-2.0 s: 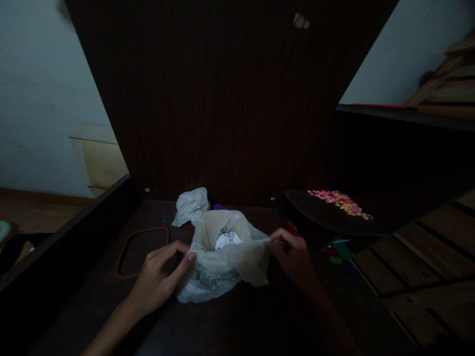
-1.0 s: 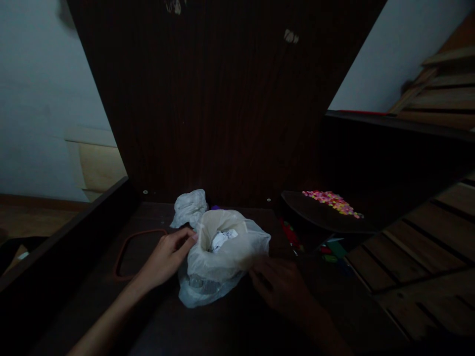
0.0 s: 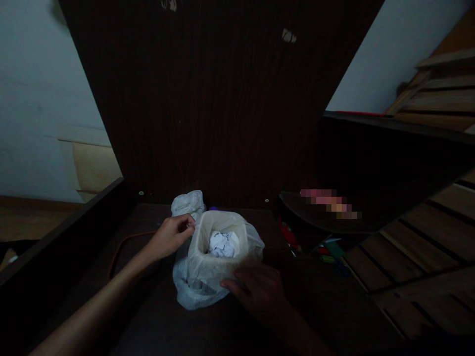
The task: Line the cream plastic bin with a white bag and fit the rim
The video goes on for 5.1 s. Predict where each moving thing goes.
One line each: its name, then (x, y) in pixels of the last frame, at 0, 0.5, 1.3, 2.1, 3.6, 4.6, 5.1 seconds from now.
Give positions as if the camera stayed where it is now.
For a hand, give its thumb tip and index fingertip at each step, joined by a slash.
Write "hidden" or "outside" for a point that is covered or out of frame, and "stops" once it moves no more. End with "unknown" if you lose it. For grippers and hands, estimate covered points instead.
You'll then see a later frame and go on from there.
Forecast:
left hand: (195, 228)/(196, 233) (185, 237)/(183, 245) (205, 268)/(200, 283) (194, 219)/(200, 214) (198, 210)/(202, 210) (233, 254)/(231, 248) unknown
right hand: (226, 281)/(234, 284) (251, 289)/(251, 298) (236, 211)/(238, 220) (222, 203)/(224, 213) (260, 263)/(264, 275) (265, 243)/(277, 258) (247, 242)/(259, 250)

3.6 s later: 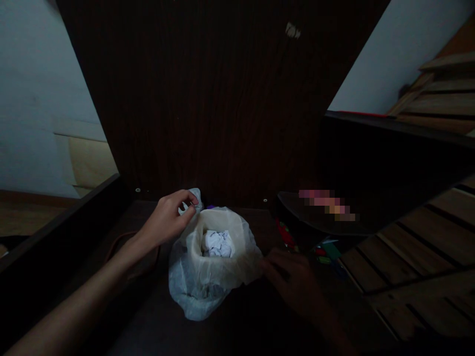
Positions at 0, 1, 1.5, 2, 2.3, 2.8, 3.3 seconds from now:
left hand: (195, 209)/(199, 209) (230, 254)/(228, 247) unknown
right hand: (257, 264)/(260, 276) (262, 244)/(274, 259) (244, 242)/(255, 250) (236, 270)/(245, 282) (240, 272)/(240, 280) (214, 286)/(218, 284) (210, 271)/(213, 287)

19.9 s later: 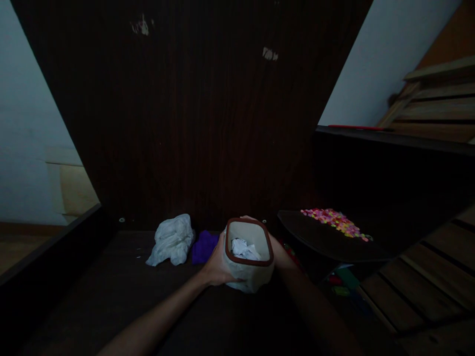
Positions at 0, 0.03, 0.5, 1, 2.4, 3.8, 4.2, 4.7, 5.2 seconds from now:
cream plastic bin: (247, 252) (247, 251) (243, 240) (241, 231) stops
white plastic liner bag: (247, 266) (247, 265) (243, 253) (242, 243) stops
brown square bin rim: (249, 241) (248, 240) (243, 229) (241, 221) stops
left hand: (247, 287)/(235, 227) (247, 283)/(234, 226) (245, 265)/(229, 218) (242, 255)/(227, 217) (179, 319)/(191, 287) (173, 336)/(190, 292) stops

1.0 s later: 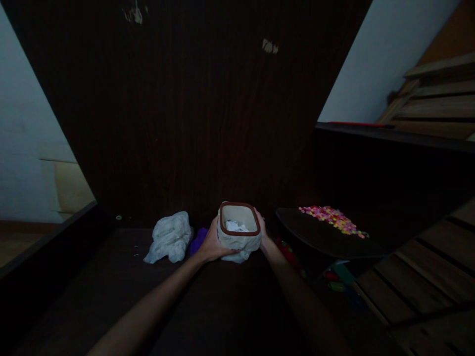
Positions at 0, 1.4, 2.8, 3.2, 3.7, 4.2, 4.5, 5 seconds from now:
left hand: (240, 252)/(225, 215) (177, 316)/(189, 284) (172, 332)/(188, 289) stops

